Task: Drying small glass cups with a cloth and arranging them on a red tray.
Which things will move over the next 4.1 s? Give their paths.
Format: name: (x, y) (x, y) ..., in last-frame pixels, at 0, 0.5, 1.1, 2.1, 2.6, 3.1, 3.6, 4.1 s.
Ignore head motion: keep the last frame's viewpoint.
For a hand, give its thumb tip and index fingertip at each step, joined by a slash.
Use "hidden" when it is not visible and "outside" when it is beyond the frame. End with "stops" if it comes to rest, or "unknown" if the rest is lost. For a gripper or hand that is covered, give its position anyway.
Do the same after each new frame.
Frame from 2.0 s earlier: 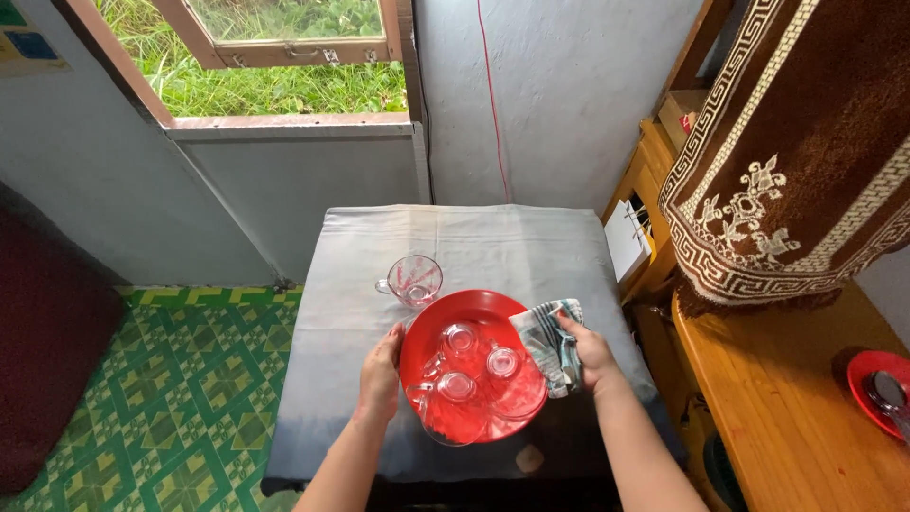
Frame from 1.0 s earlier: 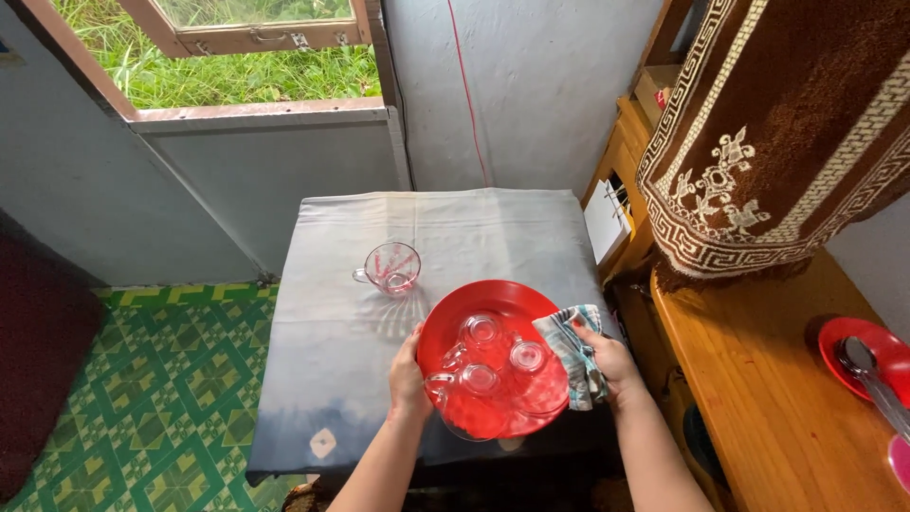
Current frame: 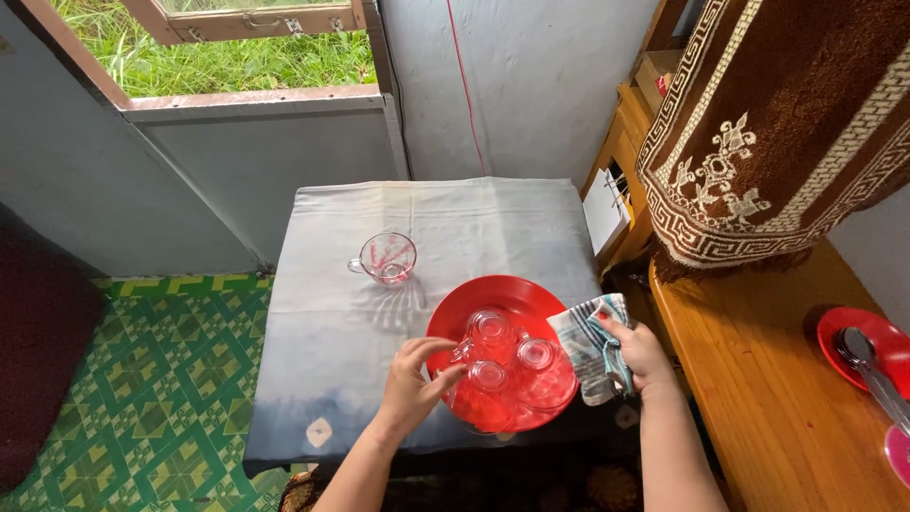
striped teal and white cloth: (596, 347) (603, 343) (603, 329) (516, 320) (515, 321) (537, 307) (503, 323) (514, 325)
clear glass cup with handle: (483, 388) (484, 388) (488, 379) (486, 340) (488, 341) (510, 333) (484, 335) (477, 330)
left hand: (466, 370)/(457, 348) (451, 374)/(463, 369) (448, 365)/(460, 358) (477, 328)/(479, 316) (477, 339)/(483, 330) (474, 339)/(486, 326) (487, 328)/(502, 306) (502, 367)/(475, 290)
right hand: (599, 319)/(594, 327) (612, 313)/(604, 322) (616, 301)/(611, 320) (500, 347)/(484, 316) (539, 328)/(486, 325) (566, 293)/(542, 278) (496, 325)/(495, 301) (491, 361)/(510, 292)

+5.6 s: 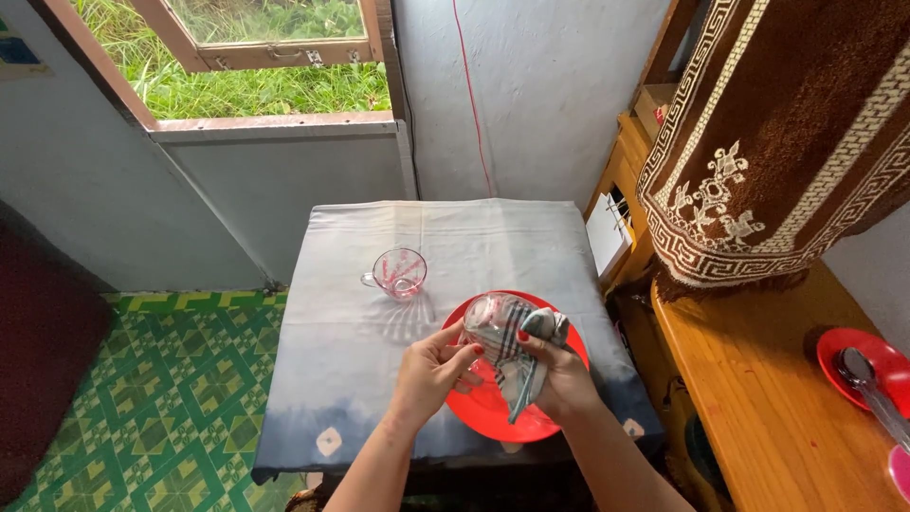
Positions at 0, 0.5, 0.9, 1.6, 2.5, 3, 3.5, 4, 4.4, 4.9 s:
striped teal and white cloth: (522, 351) (520, 353) (498, 360) (522, 351) (511, 348) (523, 343) (508, 351) (519, 351) (495, 374) (509, 349)
left hand: (481, 348)/(469, 320) (473, 363)/(470, 301) (466, 345)/(465, 326) (464, 348)/(470, 311) (467, 345)/(475, 311) (466, 350)/(466, 308) (471, 347)/(471, 315) (464, 346)/(473, 306) (459, 332)/(471, 331) (467, 341)/(477, 313)
right hand: (520, 337)/(512, 323) (504, 362)/(494, 340) (470, 385)/(466, 365) (521, 346)/(514, 336) (476, 380)/(478, 346) (498, 364)/(494, 361) (466, 386)/(464, 347) (498, 361)/(491, 336) (470, 406)/(481, 380) (476, 383)/(482, 342)

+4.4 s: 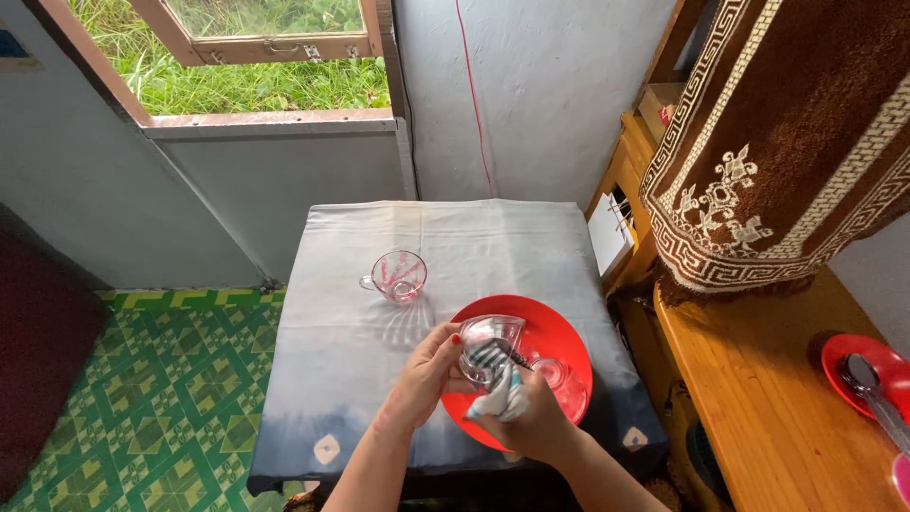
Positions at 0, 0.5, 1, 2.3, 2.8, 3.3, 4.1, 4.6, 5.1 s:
striped teal and white cloth: (498, 380) (512, 355) (515, 357) (524, 354) (523, 360) (515, 384) (506, 381) (527, 377) (531, 368)
left hand: (461, 337)/(473, 335) (470, 347)/(479, 317) (465, 343)/(473, 309) (476, 349)/(481, 317) (482, 364)/(474, 305) (471, 349)/(478, 326) (472, 346)/(478, 330) (483, 366)/(479, 326) (492, 374)/(484, 321)
right hand: (472, 412)/(484, 385) (478, 390)/(485, 347) (477, 390)/(473, 360) (494, 375)/(496, 348) (492, 363)/(500, 352) (467, 395)/(492, 395) (473, 400)/(495, 407) (483, 395)/(494, 358) (496, 373)/(506, 363)

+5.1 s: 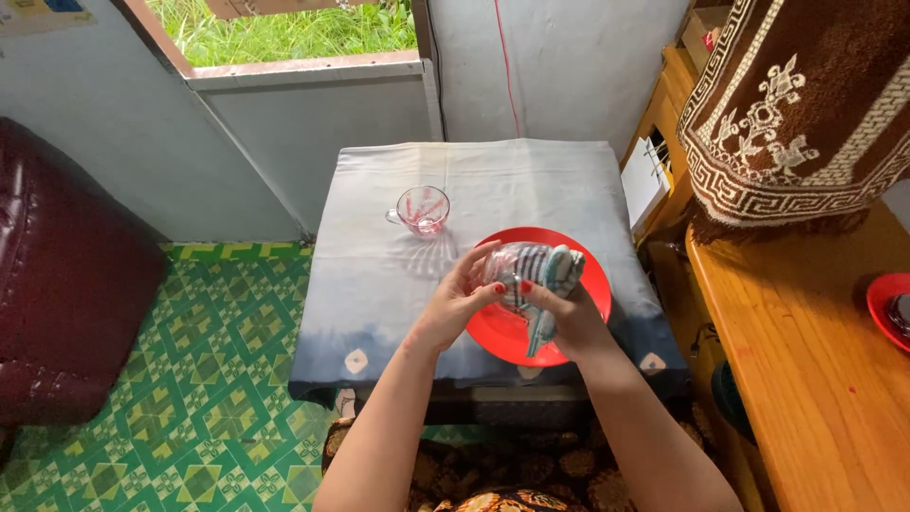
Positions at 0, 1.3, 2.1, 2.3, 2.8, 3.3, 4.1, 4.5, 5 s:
striped teal and white cloth: (545, 279) (533, 245) (536, 238) (534, 240) (559, 227) (531, 230) (519, 229) (523, 251) (534, 250)
clear glass cup with handle: (510, 270) (508, 238) (510, 233) (510, 229) (508, 232) (508, 226) (515, 255) (519, 275) (518, 273)
left hand: (507, 287)/(501, 240) (494, 233)/(493, 204) (495, 243)/(500, 228) (487, 230)/(494, 236) (485, 244)/(491, 247) (500, 231)/(507, 227) (531, 283)/(538, 254) (522, 293)/(539, 274) (498, 291)/(512, 275)
right hand: (509, 281)/(521, 276) (520, 241)/(525, 230) (495, 234)/(501, 220) (491, 240)/(509, 223) (541, 210)/(548, 225) (498, 275)/(543, 208) (508, 231)/(516, 212) (497, 248)/(486, 237) (524, 227)/(516, 253)

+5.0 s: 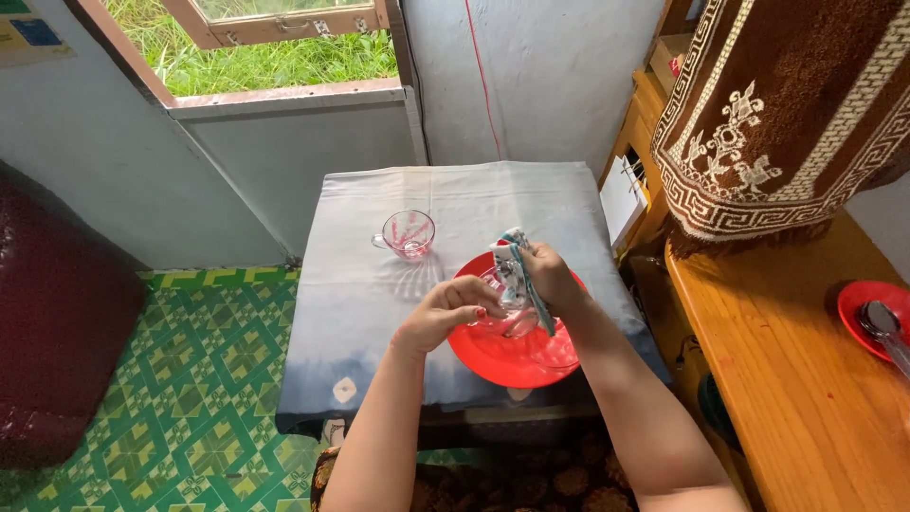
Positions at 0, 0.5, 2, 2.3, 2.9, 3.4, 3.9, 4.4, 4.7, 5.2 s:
striped teal and white cloth: (519, 270) (501, 276) (530, 260) (532, 261) (516, 257) (521, 265) (540, 255) (523, 249) (533, 252) (521, 256)
clear glass cup with handle: (505, 294) (489, 289) (497, 284) (500, 283) (488, 284) (482, 283) (499, 276) (501, 281) (501, 271) (496, 273)
left hand: (485, 313)/(499, 297) (485, 261)/(481, 282) (445, 244)/(469, 280) (462, 239)/(477, 277) (451, 228)/(468, 273) (455, 235)/(462, 264) (463, 245)/(483, 269) (460, 239)/(474, 280) (462, 242)/(487, 248) (472, 233)/(482, 267)
right hand: (509, 248)/(502, 273) (478, 257)/(502, 278) (522, 229)/(528, 256) (532, 230)/(533, 248) (507, 223)/(513, 254) (504, 242)/(513, 269) (568, 240)/(540, 242) (526, 219)/(520, 245) (526, 238)/(541, 228) (506, 228)/(511, 249)

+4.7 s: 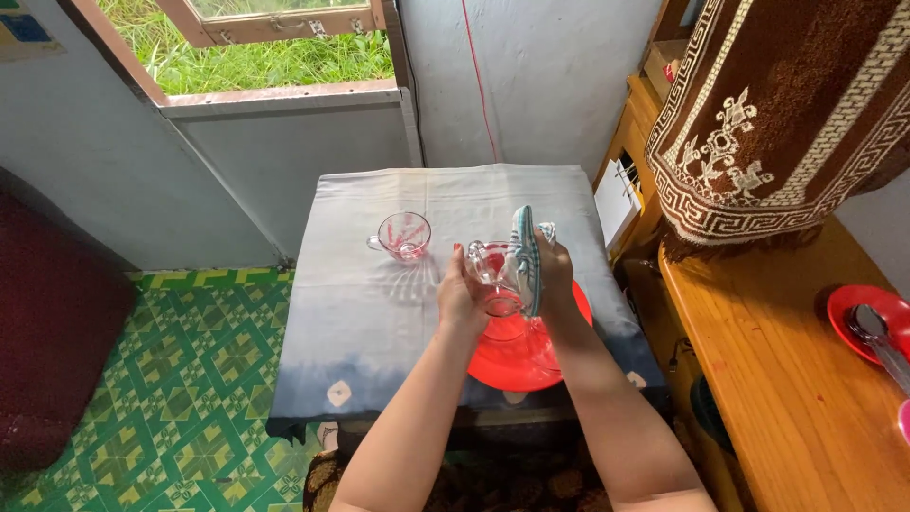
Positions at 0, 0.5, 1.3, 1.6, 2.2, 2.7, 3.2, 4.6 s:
striped teal and white cloth: (526, 256) (515, 261) (545, 240) (526, 252) (525, 245) (526, 258) (509, 268) (505, 257)
clear glass cup with handle: (495, 276) (489, 278) (511, 244) (504, 240) (498, 256) (509, 240) (494, 273) (491, 269)
left hand: (455, 247)/(481, 253) (466, 237)/(476, 272) (484, 255)/(493, 255) (496, 241)/(509, 249) (504, 272)/(494, 272) (479, 248)/(501, 252) (514, 276)/(505, 274) (518, 279)/(510, 276)
right hand: (520, 242)/(535, 232) (500, 233)/(505, 254) (550, 223)/(547, 232) (520, 241)/(545, 212) (513, 221)/(514, 240) (531, 235)/(542, 226) (482, 249)/(483, 241) (479, 250)/(472, 252)

